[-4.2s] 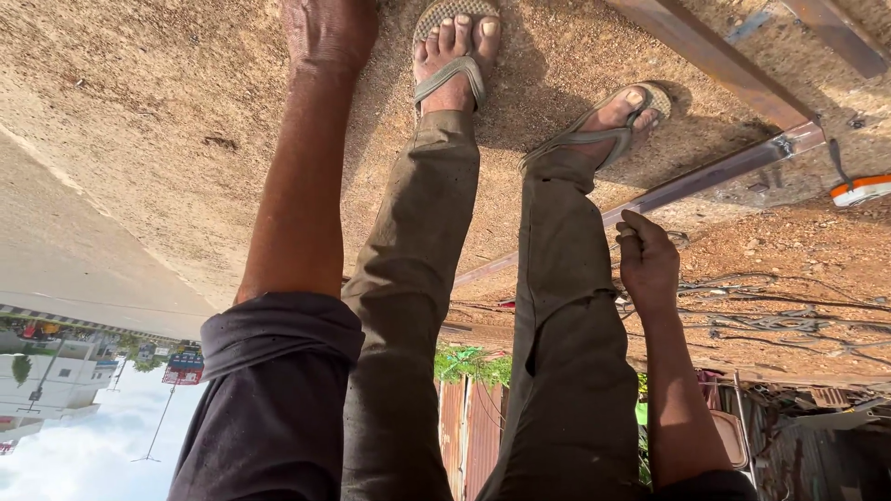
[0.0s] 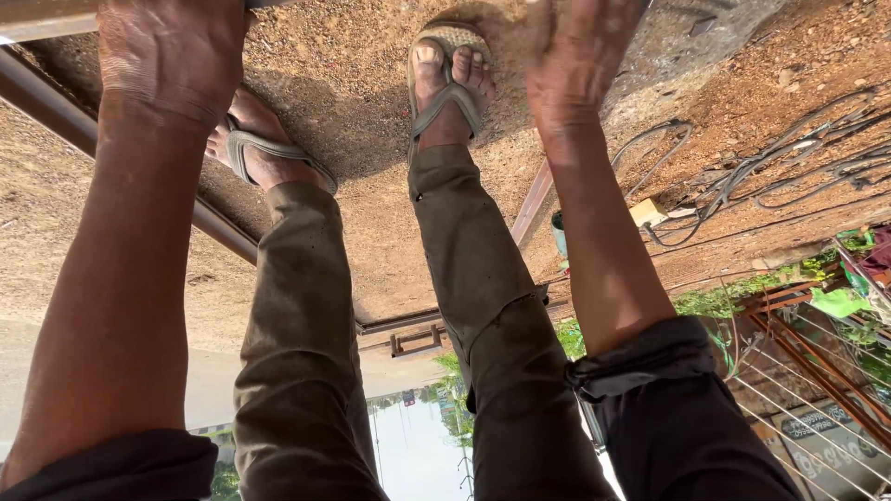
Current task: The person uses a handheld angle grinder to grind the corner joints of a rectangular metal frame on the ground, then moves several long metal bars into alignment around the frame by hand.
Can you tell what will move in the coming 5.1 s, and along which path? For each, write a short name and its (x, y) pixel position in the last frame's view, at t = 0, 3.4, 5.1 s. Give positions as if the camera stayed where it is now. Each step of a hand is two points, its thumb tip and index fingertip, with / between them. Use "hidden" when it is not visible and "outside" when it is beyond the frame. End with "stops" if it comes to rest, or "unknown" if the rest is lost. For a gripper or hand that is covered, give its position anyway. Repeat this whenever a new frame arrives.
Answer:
rusty straight metal bar: (63, 17) outside outside

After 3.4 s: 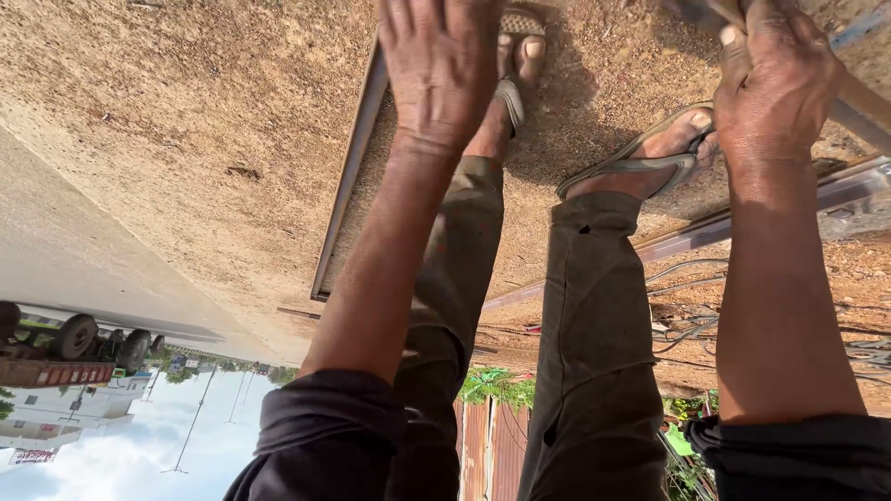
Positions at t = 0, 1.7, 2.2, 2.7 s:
rectangular metal frame: (682, 239) (682, 239) (682, 239) (657, 271)
rusty straight metal bar: (842, 90) (768, 70) outside outside
right hand: (754, 36)/(755, 14) (797, 114)/(846, 75) (711, 115)/(798, 85) (746, 187)/(790, 189)

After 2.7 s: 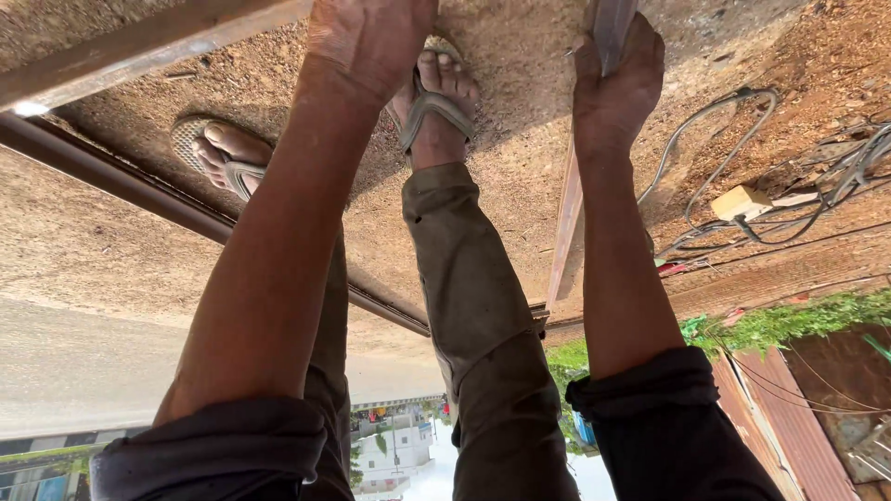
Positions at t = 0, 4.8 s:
rectangular metal frame: (571, 195) (554, 160)
right hand: (586, 46)/(629, 9) outside

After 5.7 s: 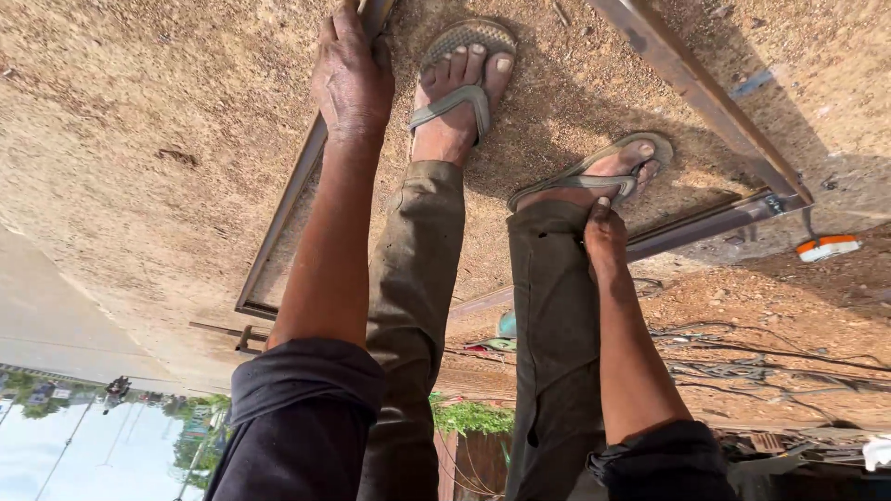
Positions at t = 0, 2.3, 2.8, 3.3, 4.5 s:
rectangular metal frame: (668, 237) (582, 224) (582, 224) (582, 224) (658, 278)
rusty straight metal bar: (689, 84) outside outside (693, 92) hidden
left hand: (378, 41)/outside (446, 50)/(436, 44) (452, 32)/(443, 27) (414, 35)/(415, 36) outside
right hand: (600, 197)/(592, 214) outside outside (575, 16)/outside (691, 206)/(687, 227)

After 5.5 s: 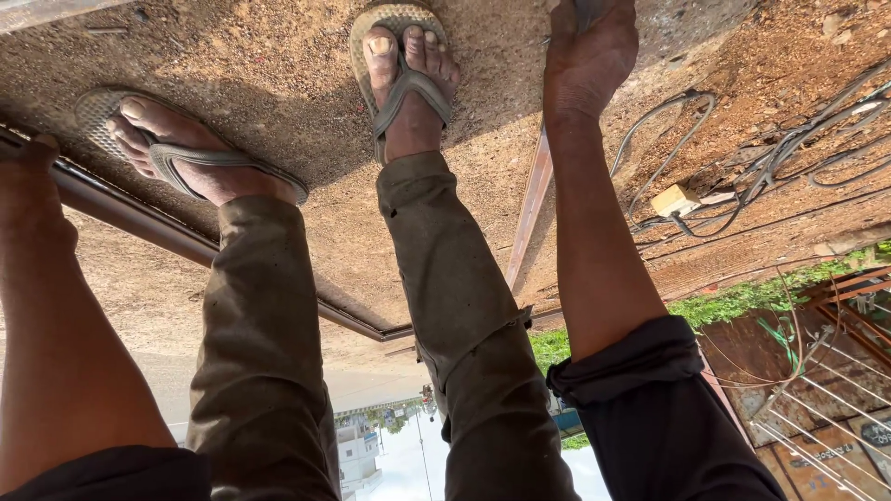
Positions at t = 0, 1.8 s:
rectangular metal frame: (537, 188) (552, 137)
right hand: (562, 1)/outside (511, 273)/(511, 256)

